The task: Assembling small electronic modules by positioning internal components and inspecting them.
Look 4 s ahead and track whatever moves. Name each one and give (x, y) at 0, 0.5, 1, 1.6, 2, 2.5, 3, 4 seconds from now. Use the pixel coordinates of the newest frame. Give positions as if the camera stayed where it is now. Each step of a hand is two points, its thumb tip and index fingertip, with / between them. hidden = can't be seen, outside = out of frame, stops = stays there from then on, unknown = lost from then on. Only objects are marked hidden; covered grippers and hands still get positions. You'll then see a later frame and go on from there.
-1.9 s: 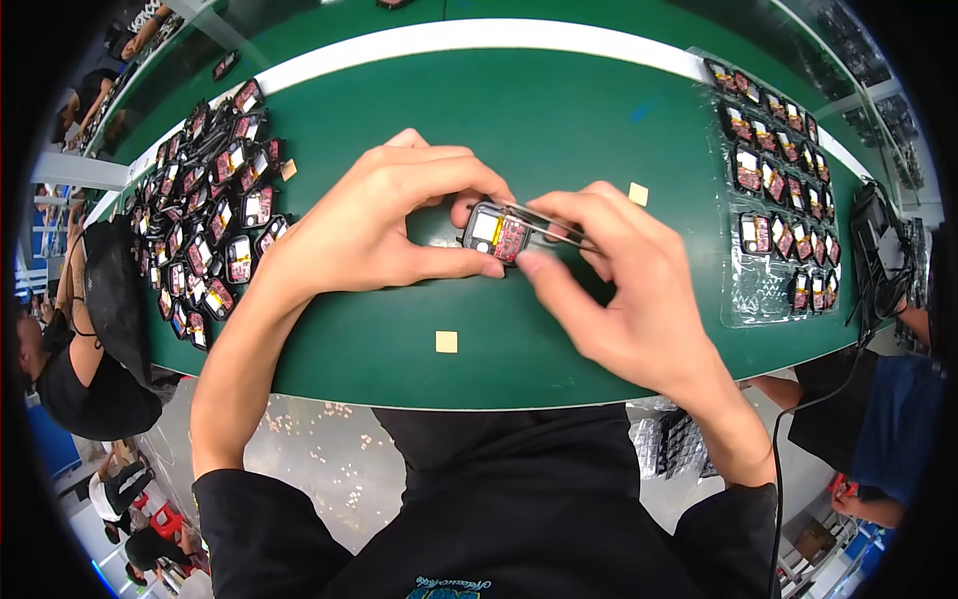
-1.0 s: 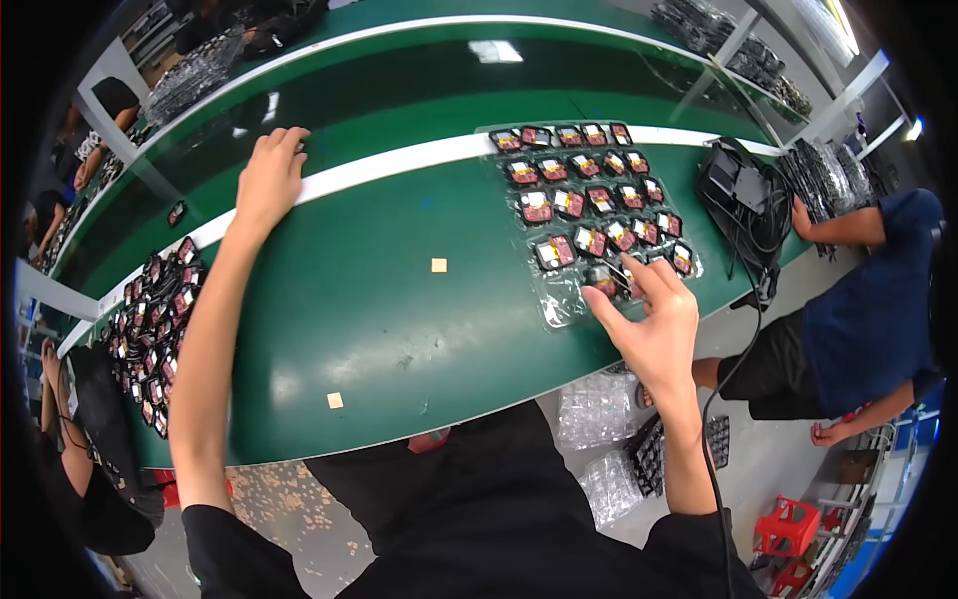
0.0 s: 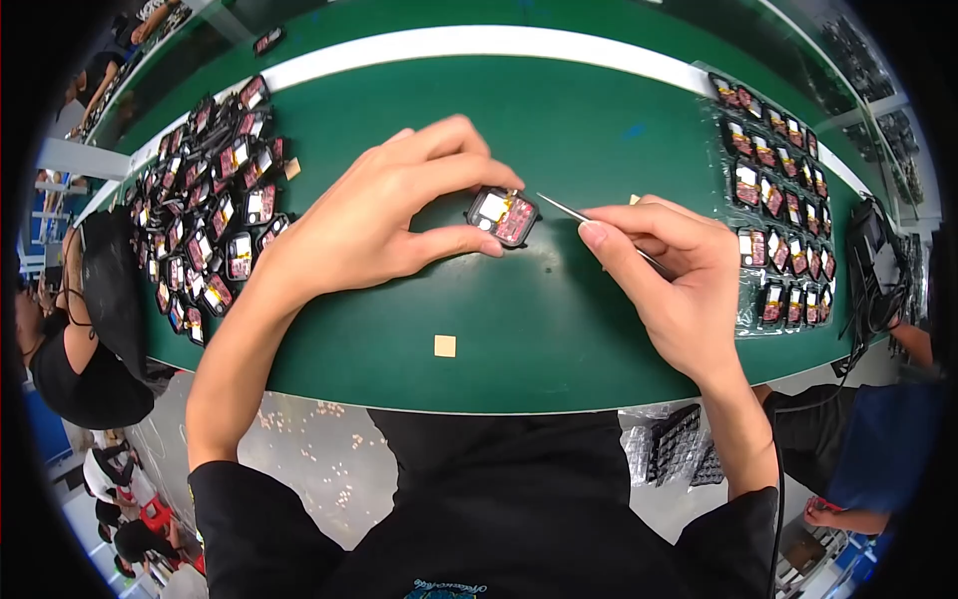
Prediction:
metal tweezers: (599, 229) (589, 258) (590, 255) (586, 262) (584, 265) (586, 267) (582, 270) (599, 263)
black module with red circuit board: (503, 217) (517, 245) (517, 238) (506, 247) (503, 251) stops
left hand: (485, 255)/(515, 188) (497, 296)/(522, 212) (496, 291)/(511, 205) (479, 310)/(503, 214) (483, 317)/(505, 223) (480, 315)/(502, 228) (480, 312)/(498, 227) (479, 298)/(515, 222)
right hand: (590, 233)/(584, 224) (584, 258)/(585, 253) (585, 257)/(582, 232) (580, 265)/(572, 242) (575, 267)/(569, 250) (577, 268)/(567, 250) (570, 269)/(563, 251) (586, 263)/(588, 258)

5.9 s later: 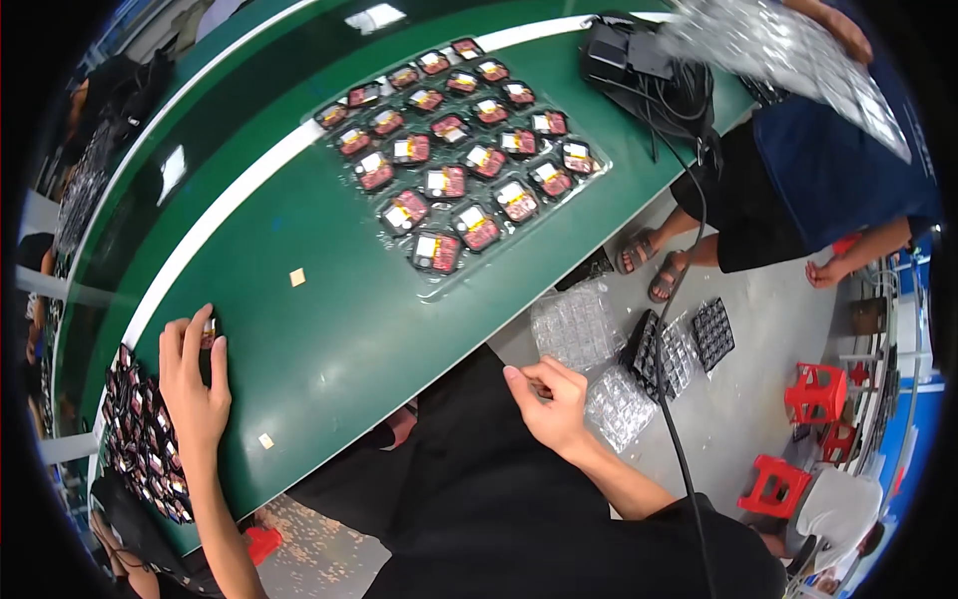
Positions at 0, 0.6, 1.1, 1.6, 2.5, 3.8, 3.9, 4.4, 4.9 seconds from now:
metal tweezers: (536, 389) (556, 351) (561, 363) (365, 362) (312, 337) stops
black module with red circuit board: (208, 332) (208, 339) (208, 344) (220, 341) (267, 360) (267, 366) stops
left hand: (216, 339)/(207, 308) (286, 341)/(249, 284) (372, 281)/(361, 233) (246, 351)/(221, 318) (288, 393)/(267, 336) (282, 401)/(266, 345) stops
right hand: (508, 369)/(523, 380) (535, 342)/(553, 365) (530, 356)/(545, 375) (354, 381)/(341, 340) (309, 342)/(303, 337) (315, 346)/(300, 336) (316, 346)/(301, 336) (315, 346)/(299, 339) (311, 349)/(295, 341)

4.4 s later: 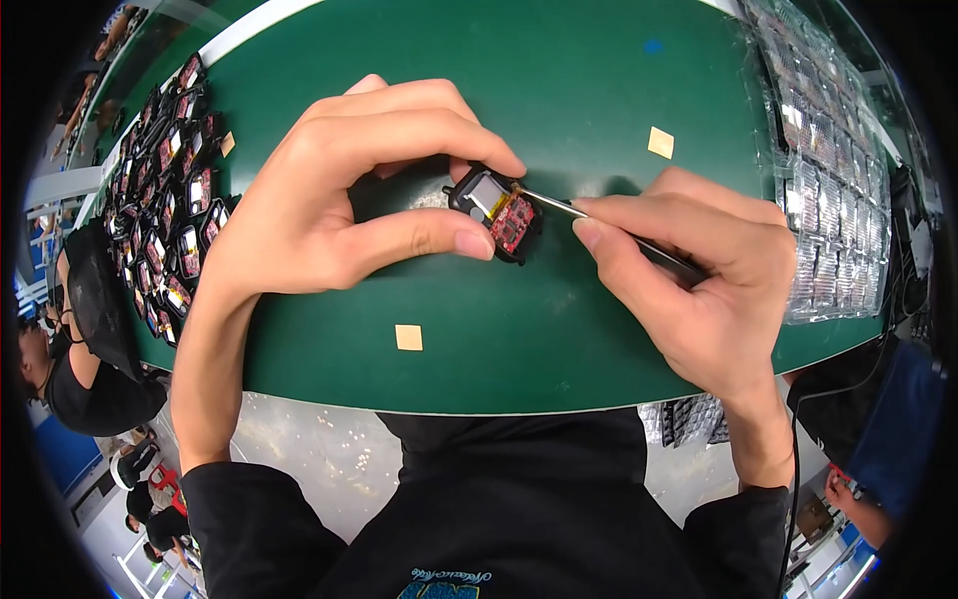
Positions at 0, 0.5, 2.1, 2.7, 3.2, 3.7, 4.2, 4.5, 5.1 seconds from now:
metal tweezers: (606, 229) (603, 233) (694, 256) (862, 185) (815, 193) (595, 171) (614, 247) (598, 253) (586, 246)
black module with red circuit board: (495, 211) (494, 213) (649, 250) (839, 160) (848, 156) stops
black module with red circuit board: hidden hidden (100, 105) (147, 88) (490, 148) (451, 226) (482, 234) (489, 240) (489, 229)
left hand: (468, 280)/(498, 170) (472, 281)/(494, 178) (281, 33)/(285, 3) (153, 90)/(154, 75) (467, 195)/(512, 162) (458, 282)/(504, 143) (452, 285)/(488, 180) (458, 299)/(488, 192) (467, 293)/(483, 182)
right hand: (599, 236)/(587, 209) (591, 235)/(579, 208) (631, 284)/(691, 228) (849, 168)/(857, 179) (790, 198)/(792, 168) (599, 202)/(586, 166) (599, 245)/(595, 220) (586, 254)/(581, 234) (582, 246)/(569, 208)

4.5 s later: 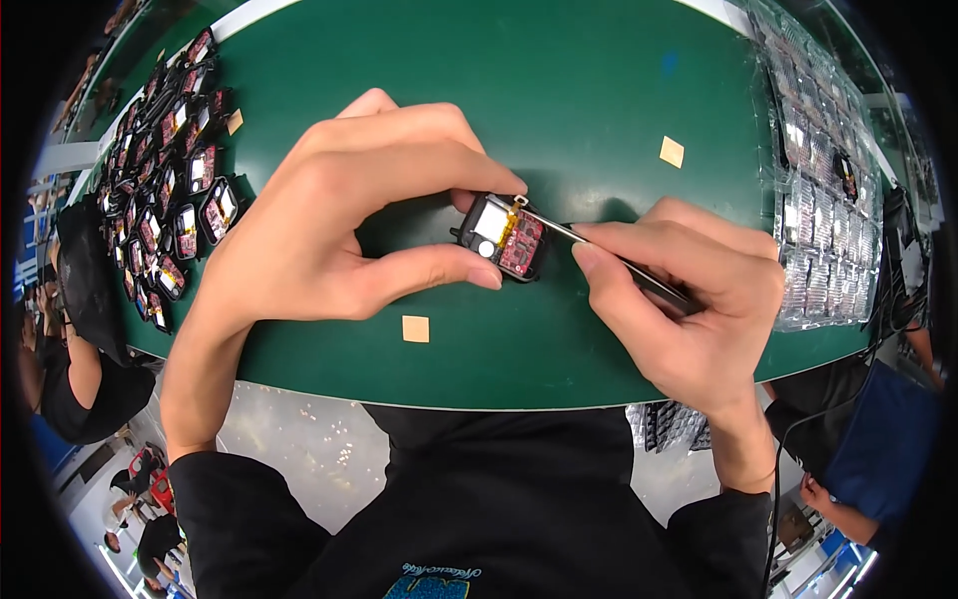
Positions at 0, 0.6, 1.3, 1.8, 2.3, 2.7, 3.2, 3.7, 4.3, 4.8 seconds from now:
metal tweezers: (606, 255) (596, 247) (596, 253) (596, 259) (597, 272) (591, 237) (661, 262) (840, 191) (808, 244) (836, 196)
black module with red circuit board: (504, 235) (506, 224) (491, 238) (489, 245) (493, 247) (486, 239) (637, 299) (854, 183) (824, 235) (848, 177)
black module with red circuit board: (96, 118) (96, 118) (96, 118) (96, 118) (96, 118) (96, 118) (96, 118) (167, 49) outside (554, 155)
clear plastic compartment tray: (820, 172) (820, 172) (820, 172) (820, 172) (820, 172) (820, 172) (820, 172) (857, 182) (837, 190) (824, 187)
left hand: (465, 293)/(502, 188) (474, 287)/(497, 178) (458, 314)/(487, 190) (456, 307)/(477, 201) (455, 305)/(482, 201) (449, 283)/(497, 195) (376, 128)/(410, 62) (176, 51)/(172, 42) outside (498, 173)/(534, 110)
right hand: (594, 254)/(591, 235) (591, 247)/(583, 209) (583, 256)/(576, 231) (580, 256)/(570, 234) (582, 258)/(574, 241) (570, 259)/(577, 216) (593, 280)/(641, 213) (812, 179)/(830, 176) (773, 233)/(791, 210) (809, 180)/(828, 178)

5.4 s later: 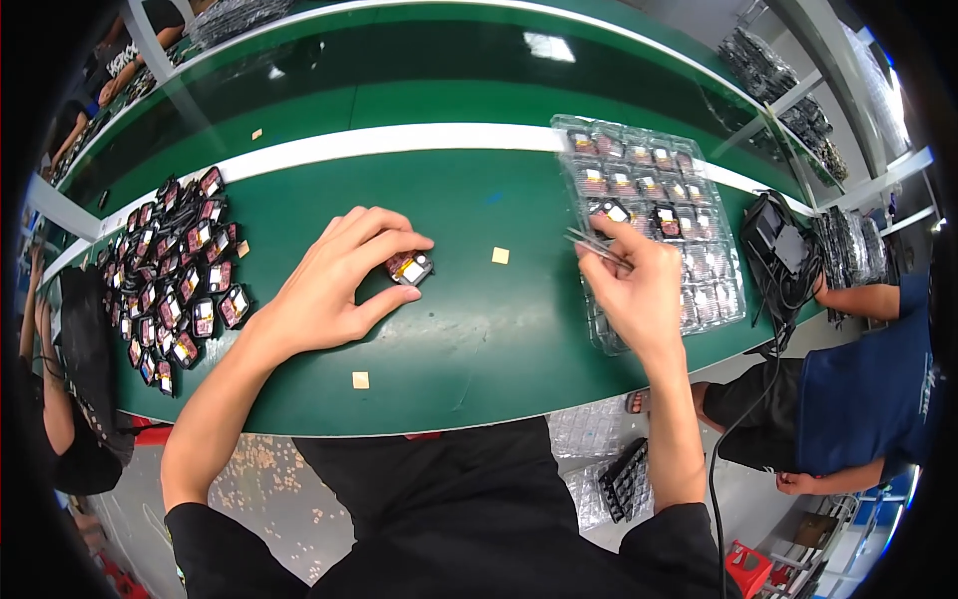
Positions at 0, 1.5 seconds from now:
metal tweezers: (602, 250) (484, 316)
black module with red circuit board: (609, 217) (585, 221)
black module with red circuit board: (409, 267) (419, 305)
left hand: (407, 297)/(423, 247) (410, 355)/(420, 286)
right hand: (587, 253)/(597, 224) (477, 320)/(469, 302)

